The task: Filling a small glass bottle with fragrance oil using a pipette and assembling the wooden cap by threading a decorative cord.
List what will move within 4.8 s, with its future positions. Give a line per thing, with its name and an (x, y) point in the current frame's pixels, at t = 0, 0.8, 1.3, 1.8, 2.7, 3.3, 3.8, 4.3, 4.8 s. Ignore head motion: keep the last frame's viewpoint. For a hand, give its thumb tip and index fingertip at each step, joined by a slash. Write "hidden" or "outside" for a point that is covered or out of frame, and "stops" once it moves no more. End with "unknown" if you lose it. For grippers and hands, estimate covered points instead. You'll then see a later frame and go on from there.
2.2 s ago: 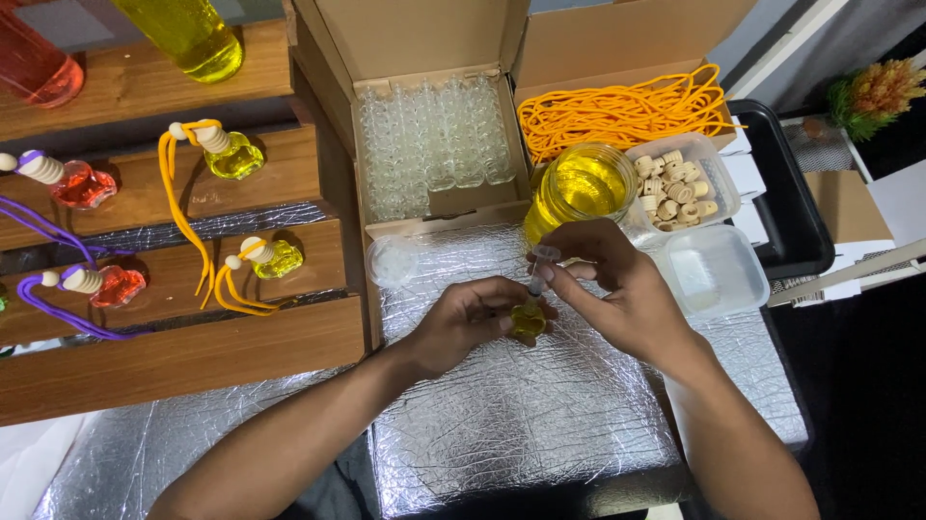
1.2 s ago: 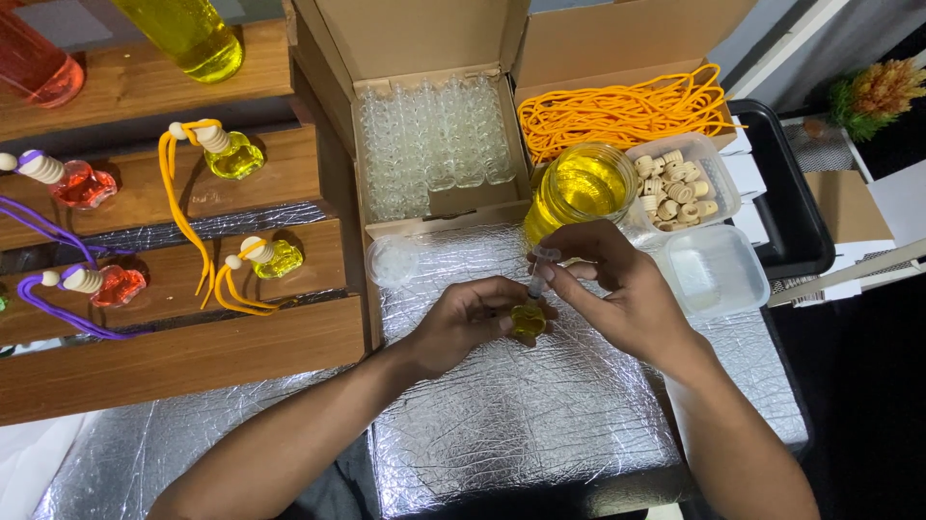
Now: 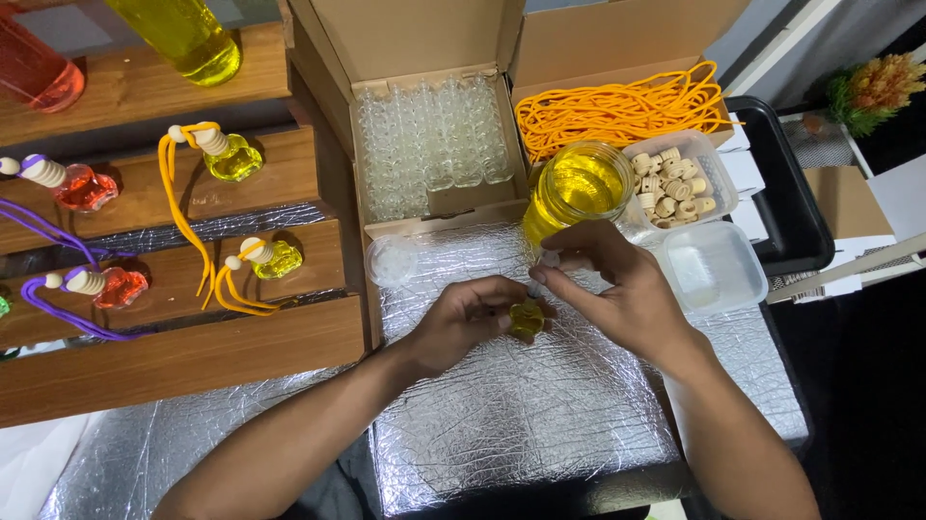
small glass bottle: (525, 319) (524, 317) (519, 316) (516, 323) (514, 318) (491, 280) (503, 283) (494, 278) (490, 276)
clear plastic pipette: (544, 270) (747, 249) hidden hidden hidden hidden hidden hidden hidden
left hand: (522, 324)/(545, 294) (512, 324)/(534, 301) (512, 324)/(527, 299) (509, 329)/(526, 302) (512, 322)/(528, 300) (483, 282)/(499, 252) (499, 295)/(514, 267) (496, 286)/(508, 257) (483, 280)/(496, 251)
right hand: (543, 273)/(551, 239) (743, 247)/(770, 231) (691, 270)/(710, 247) (454, 273)/(431, 245) (387, 258)/(389, 252) (524, 266)/(507, 253) (533, 272)/(509, 264) (515, 286)/(496, 268) (494, 296)/(482, 244)

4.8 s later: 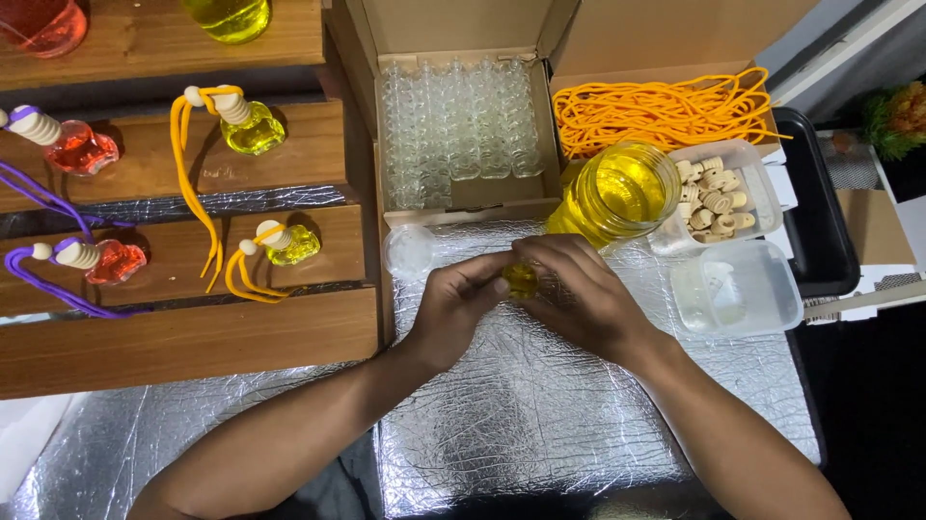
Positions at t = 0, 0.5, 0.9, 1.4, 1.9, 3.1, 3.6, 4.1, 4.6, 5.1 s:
small glass bottle: (519, 280) (521, 283) (518, 279) (526, 289) (533, 286) (538, 283) (532, 288) (570, 265) (532, 310) (523, 308)
black cloth: (340, 482) (340, 482) (340, 482) (340, 482) (340, 482) (299, 438) (409, 415) (525, 309) (519, 321) (522, 332)
left hand: (511, 283)/(527, 253) (511, 284)/(529, 256) (511, 278)/(530, 251) (519, 286)/(540, 261) (524, 291)/(531, 264) outside/(383, 494) (412, 456)/(429, 465) (536, 325)/(523, 278) (481, 285)/(494, 287) (507, 292)/(515, 277)
right hand: (520, 300)/(516, 247) (520, 305)/(512, 260) (522, 297)/(524, 246) (522, 305)/(527, 264) (530, 299)/(535, 265) (531, 310)/(541, 258) (527, 317)/(539, 262) (553, 291)/(589, 228) (540, 331)/(518, 284) (542, 322)/(529, 286)

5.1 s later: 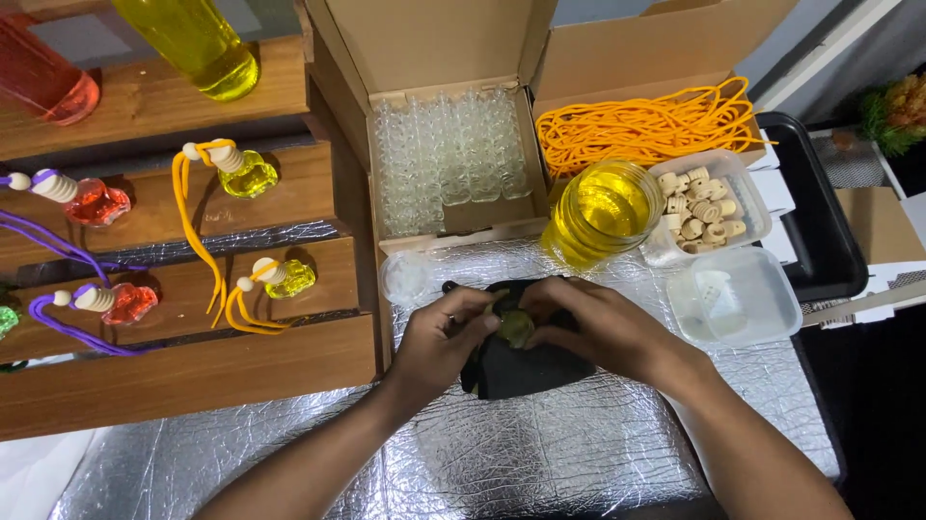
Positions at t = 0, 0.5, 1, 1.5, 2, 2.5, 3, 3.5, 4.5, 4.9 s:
small glass bottle: (515, 328) (507, 318) (498, 306) (500, 307) (512, 292) (500, 306) (493, 311) (497, 313) (503, 312) (494, 306)
small clear plastic stopper: hidden hidden hidden hidden (495, 286) (486, 302) (488, 299) (496, 297) (509, 301) (495, 296)
left hand: (498, 313)/(505, 298) (484, 311)/(483, 317) (475, 304)/(472, 310) (478, 305)/(473, 310) (493, 316)/(501, 291) (490, 326)/(500, 296) (480, 322)/(492, 314) (471, 309)/(494, 312) (491, 332)/(512, 299) (480, 326)/(498, 301)
right hand: (535, 341)/(520, 306) (517, 336)/(514, 315) (524, 326)/(510, 318) (515, 333)/(508, 292) (526, 302)/(522, 328) (514, 319)/(520, 298) (509, 336)/(514, 325) (508, 334)/(514, 329) (497, 333)/(507, 327) (517, 316)/(514, 303)

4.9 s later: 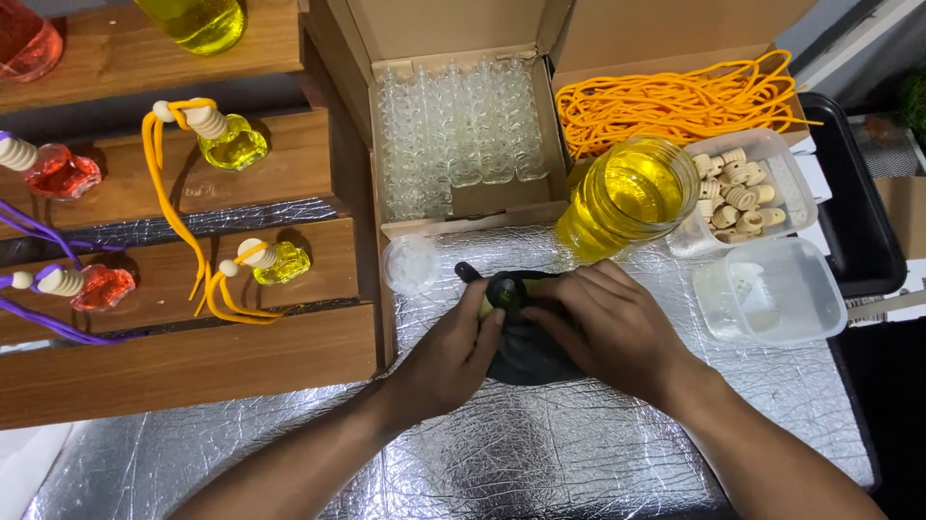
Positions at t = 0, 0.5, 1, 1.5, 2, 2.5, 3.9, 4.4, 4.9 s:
small glass bottle: (506, 298) (514, 306) (521, 299) (528, 293) (535, 286) (567, 286) (567, 280) (553, 283) (572, 271)
black cloth: (527, 339) (528, 339) (533, 345) (526, 345) (528, 345) (531, 346) (543, 370) (529, 372) (549, 396)
left hand: (491, 319)/(511, 292) (505, 307)/(518, 297) (514, 330)/(517, 274) (516, 331)/(511, 296) (520, 346)/(500, 263) (461, 302)/(465, 251) (498, 334)/(475, 297) (540, 435)/(563, 433) (583, 443)/(613, 382)
right hand: (533, 309)/(530, 294) (539, 299)/(517, 297) (539, 303)/(530, 302) (521, 312)/(521, 312) (560, 283)/(558, 273) (597, 264)/(578, 259) (588, 266)/(595, 261) (568, 274)/(564, 274) (591, 269)/(597, 256)

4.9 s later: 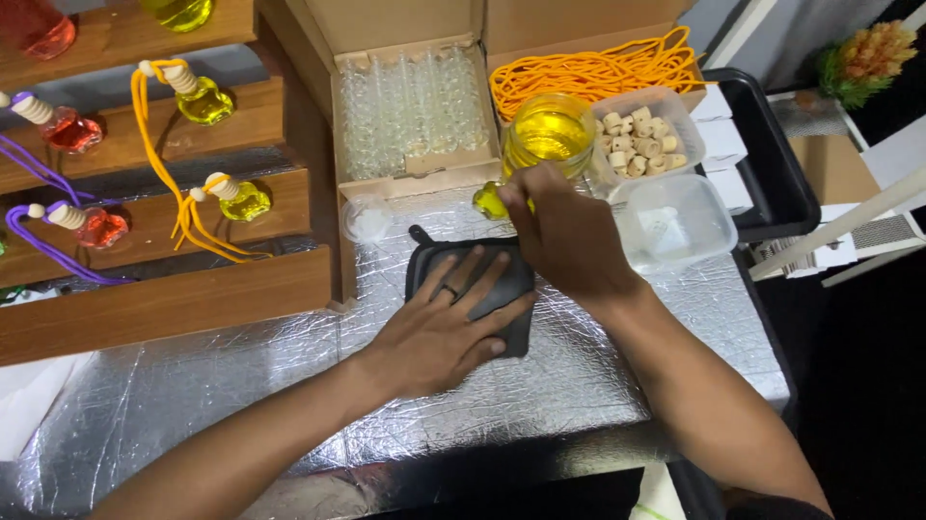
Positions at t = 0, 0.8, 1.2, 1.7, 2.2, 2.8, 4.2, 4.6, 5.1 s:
small glass bottle: (492, 201) (477, 250) (474, 236) (465, 236) stops
black cloth: (469, 298) (292, 402) (286, 366) stops
wooden cap: hidden hidden hidden hidden hidden hidden (642, 140) (642, 131) (572, 188)
left hand: (505, 345)/(534, 297) (354, 457)/(340, 457) (480, 245)/(486, 223) (466, 246)/(468, 230) (436, 253)/(459, 201) (498, 334)/(541, 323) (506, 309)/(526, 300) (508, 310)/(526, 299) (492, 279)/(503, 266)
right hand: (505, 195)/(514, 189) (478, 246)/(485, 238) (484, 237)/(478, 228) (487, 224)/(488, 221) (666, 133)/(674, 122) (628, 138)/(647, 111) (639, 154)/(643, 134) (639, 131)/(637, 112) (586, 186)/(561, 186)

